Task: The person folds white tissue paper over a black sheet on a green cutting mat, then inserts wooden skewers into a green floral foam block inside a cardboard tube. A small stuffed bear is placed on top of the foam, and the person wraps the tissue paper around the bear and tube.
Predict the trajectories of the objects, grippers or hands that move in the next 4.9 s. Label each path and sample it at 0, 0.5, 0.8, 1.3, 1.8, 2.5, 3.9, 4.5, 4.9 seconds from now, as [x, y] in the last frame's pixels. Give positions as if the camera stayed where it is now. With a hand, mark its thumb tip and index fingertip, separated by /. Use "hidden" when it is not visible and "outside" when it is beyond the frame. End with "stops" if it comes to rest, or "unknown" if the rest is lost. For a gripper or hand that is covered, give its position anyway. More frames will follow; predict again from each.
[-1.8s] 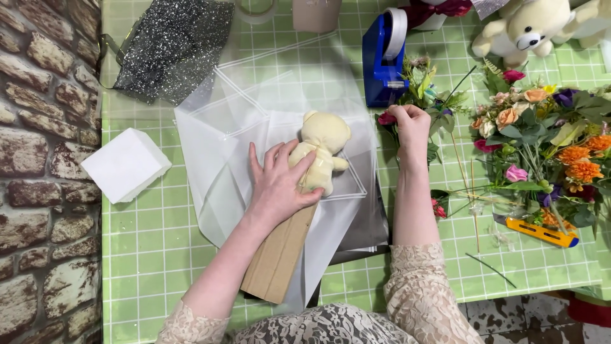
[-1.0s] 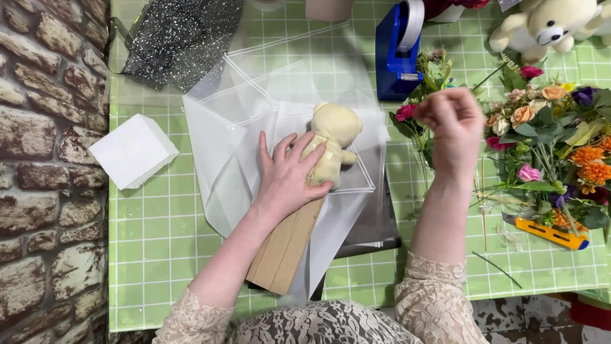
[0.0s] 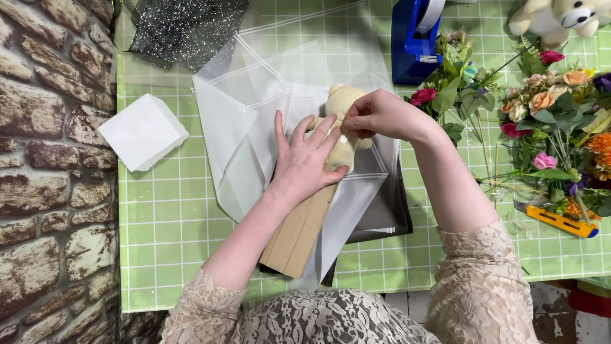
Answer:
cream teddy bear mounted on cardboard tube: [320, 172] [319, 173] [319, 174] [320, 174] [321, 173] [321, 173] [309, 90] [346, 74] [345, 73]
left hand: [342, 166]/[337, 130] [342, 167]/[336, 129] [343, 168]/[336, 129] [344, 169]/[337, 128] [344, 168]/[341, 128] [346, 167]/[339, 126] [276, 143]/[282, 90] [326, 165]/[307, 104] [328, 164]/[308, 103]
right hand: [342, 127]/[349, 132] [348, 130]/[352, 134] [351, 131]/[353, 135] [350, 137]/[359, 128] [356, 139]/[367, 137] [366, 147]/[357, 134] [317, 205]/[311, 153] [311, 166]/[347, 119] [310, 164]/[344, 122]

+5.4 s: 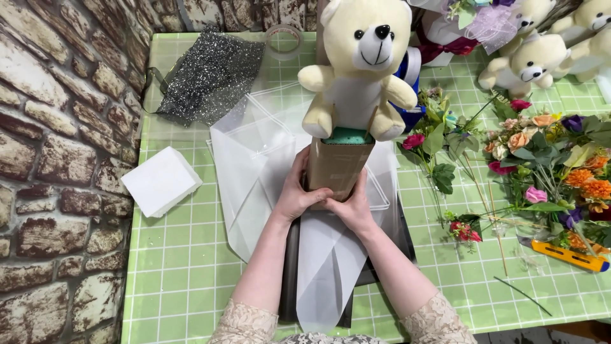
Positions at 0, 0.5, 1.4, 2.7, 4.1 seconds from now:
cream teddy bear mounted on cardboard tube: [348, 117] [345, 116] [343, 114] [350, 133] [350, 154]
left hand: [333, 195]/[314, 146] [332, 190]/[312, 144] [329, 187]/[312, 146] [330, 194]/[301, 128] [333, 197]/[311, 176]
right hand: [320, 200]/[347, 162] [316, 201]/[346, 158] [329, 143]/[346, 105] [328, 165]/[337, 137] [343, 167]/[347, 175]

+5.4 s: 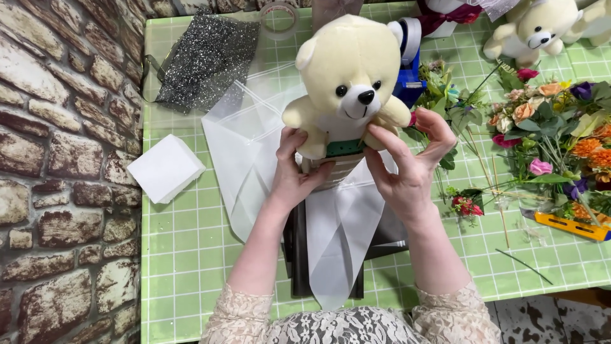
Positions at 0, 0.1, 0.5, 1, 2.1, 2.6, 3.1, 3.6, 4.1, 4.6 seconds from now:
cream teddy bear mounted on cardboard tube: [344, 124] [344, 124] [346, 126] [345, 128] [243, 116] [274, 123] [290, 137] [290, 137] [385, 151] [374, 132]
folded translucent white wrapping sheet: [342, 208] [342, 208] [342, 208] [342, 208] [341, 204] [357, 170] [418, 92] [356, 98] [353, 70] [357, 53]
left hand: [327, 160]/[302, 141] [328, 161]/[302, 140] [330, 161]/[306, 143] [330, 162]/[307, 144] [256, 144]/[196, 121] [280, 155]/[231, 125] [279, 173]/[258, 129] [277, 182]/[269, 127] [380, 215]/[330, 148] [372, 207]/[310, 146]
right hand: [365, 141]/[373, 126] [363, 143]/[369, 127] [332, 152]/[332, 132] [328, 155]/[333, 134] [371, 200]/[380, 203] [378, 179]/[380, 165] [422, 158]/[428, 137] [343, 216]/[348, 187] [355, 205]/[355, 161] [361, 203]/[348, 142]

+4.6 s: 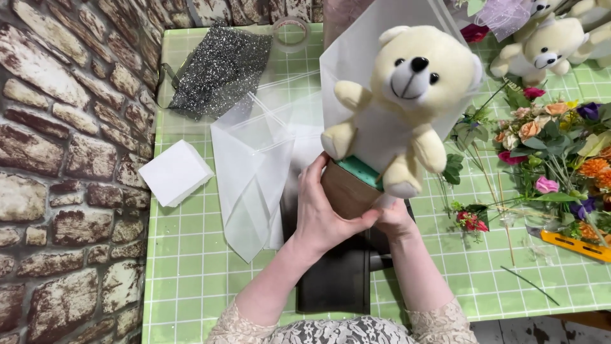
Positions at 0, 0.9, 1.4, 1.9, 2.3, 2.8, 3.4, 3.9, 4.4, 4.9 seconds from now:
cream teddy bear mounted on cardboard tube: [382, 143] [293, 136] [311, 140] [311, 155] [307, 160] stops
folded translucent white wrapping sheet: [368, 67] [310, 113] [296, 132] [291, 144] [296, 148] [300, 148] [291, 139] [283, 143] stops
left hand: [377, 217]/[319, 155] [305, 168]/[300, 145] [317, 168]/[314, 151] [330, 179]/[326, 170] [265, 184]/[275, 186] [241, 91]/[224, 74] [227, 88]/[214, 72] [215, 101]/[205, 89] [312, 188]/[326, 152] [309, 195]/[333, 155]
right hand: [367, 212]/[356, 152] [317, 208]/[335, 162] [320, 208]/[332, 165] [319, 199]/[322, 168] [319, 199]/[321, 169] [329, 192]/[333, 157] [323, 199]/[324, 164] [320, 202]/[333, 157] [318, 204]/[338, 152] [329, 206]/[350, 154]

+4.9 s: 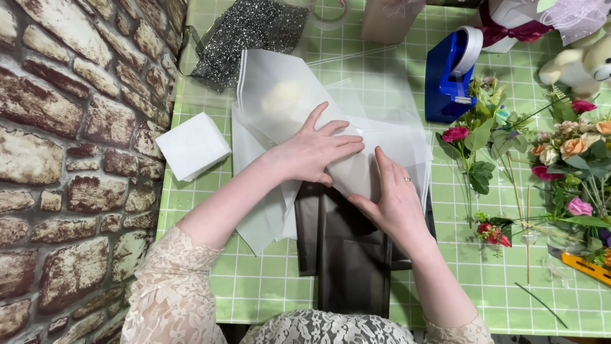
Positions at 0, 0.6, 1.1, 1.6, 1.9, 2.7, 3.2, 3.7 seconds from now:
folded translucent white wrapping sheet: [307, 124] [304, 121] [294, 139] [293, 139] [291, 136] stops
left hand: [328, 186]/[360, 147] [325, 182]/[356, 143] [339, 184]/[354, 140] [335, 183]/[346, 136] stops
right hand: [348, 201]/[379, 149] [357, 216]/[387, 153] [385, 201]/[399, 135] [372, 198]/[384, 134] [362, 194]/[368, 135] [361, 188]/[369, 132] [360, 191]/[371, 135] [362, 192]/[378, 138]

